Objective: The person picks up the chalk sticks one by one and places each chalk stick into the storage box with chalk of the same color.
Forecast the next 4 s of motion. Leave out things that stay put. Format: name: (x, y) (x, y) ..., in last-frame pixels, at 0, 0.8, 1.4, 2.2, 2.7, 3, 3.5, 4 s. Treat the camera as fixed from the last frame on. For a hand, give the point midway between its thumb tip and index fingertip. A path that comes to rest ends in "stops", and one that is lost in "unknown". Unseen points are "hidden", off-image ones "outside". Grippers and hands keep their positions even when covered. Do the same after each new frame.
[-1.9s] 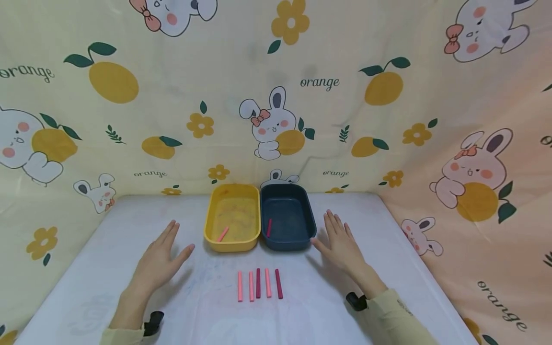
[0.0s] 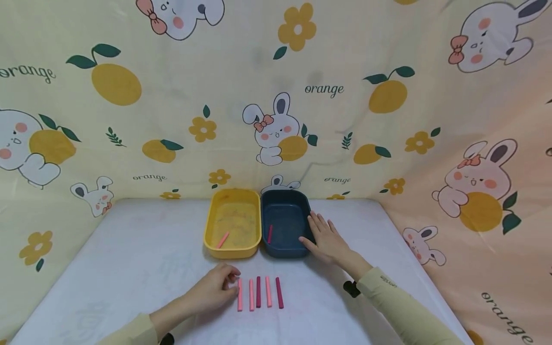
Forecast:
pink chalk stick: (240, 295) (240, 295) (240, 295) (239, 295) (239, 295) (239, 295) (241, 292) (241, 267)
left hand: (245, 283) (251, 288) (249, 287) (249, 286) (248, 286) (248, 285) (250, 281) (250, 254)

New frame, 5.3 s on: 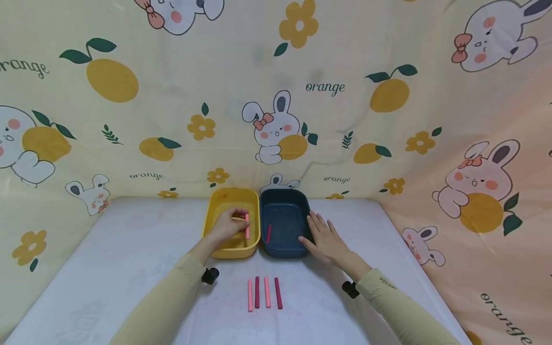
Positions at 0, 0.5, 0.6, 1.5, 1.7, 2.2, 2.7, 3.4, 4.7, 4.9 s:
pink chalk stick: (248, 226) (251, 231) (249, 233) (248, 237) stops
left hand: (254, 218) (257, 222) (256, 225) (257, 231) (257, 230) (257, 225) (256, 219) (261, 239) (264, 293) (264, 293)

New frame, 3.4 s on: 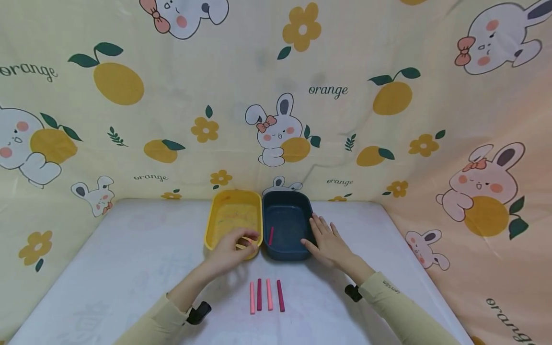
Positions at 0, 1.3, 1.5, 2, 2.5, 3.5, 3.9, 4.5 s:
pink chalk stick: (252, 298) (253, 298) (253, 298) (252, 297) (252, 298) (253, 297) (253, 293) (252, 271)
left hand: (263, 241) (267, 295) (267, 295) (264, 294) (264, 294) (263, 292) (262, 286) (260, 264)

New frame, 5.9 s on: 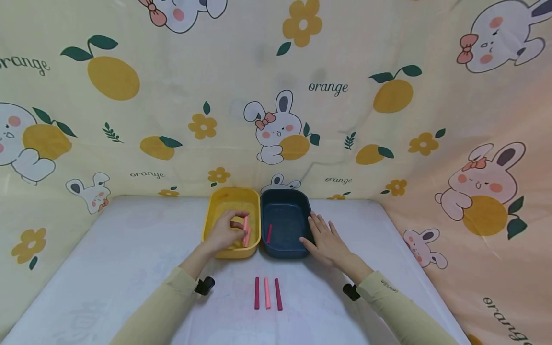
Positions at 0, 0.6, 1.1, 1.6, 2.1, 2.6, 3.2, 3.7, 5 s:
left hand: (253, 223) (252, 228) (251, 233) (252, 234) (251, 231) (254, 222) (260, 226) (265, 246) (270, 289)

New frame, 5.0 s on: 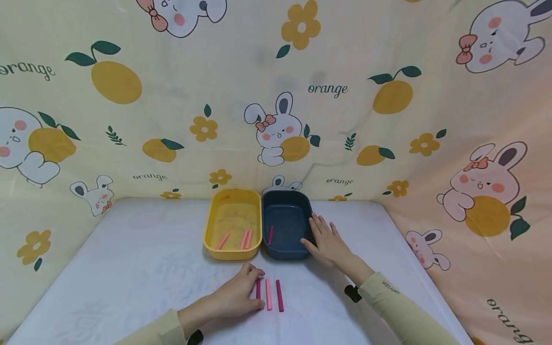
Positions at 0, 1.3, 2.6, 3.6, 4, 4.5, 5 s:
dark red chalk stick: (258, 292) (259, 293) (268, 278) (277, 243) (281, 232) (287, 226) (295, 225)
left hand: (271, 290) (271, 294) (278, 277) (285, 236) (289, 225) (295, 218) (302, 219)

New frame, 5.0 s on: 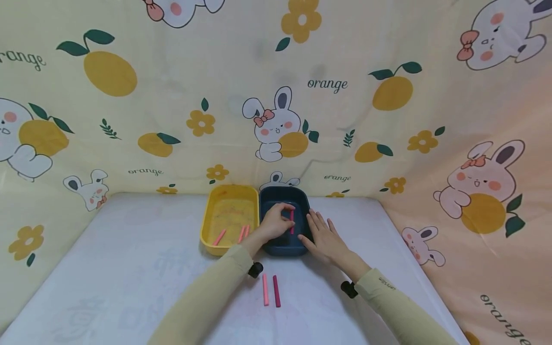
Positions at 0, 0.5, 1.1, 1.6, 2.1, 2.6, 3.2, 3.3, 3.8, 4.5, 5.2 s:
dark red chalk stick: (292, 221) (296, 227) (296, 231) stops
left hand: (299, 216) (303, 221) (302, 226) (302, 227) (302, 223) (304, 218) (299, 221) (298, 223) (290, 241) (277, 268) (276, 282)

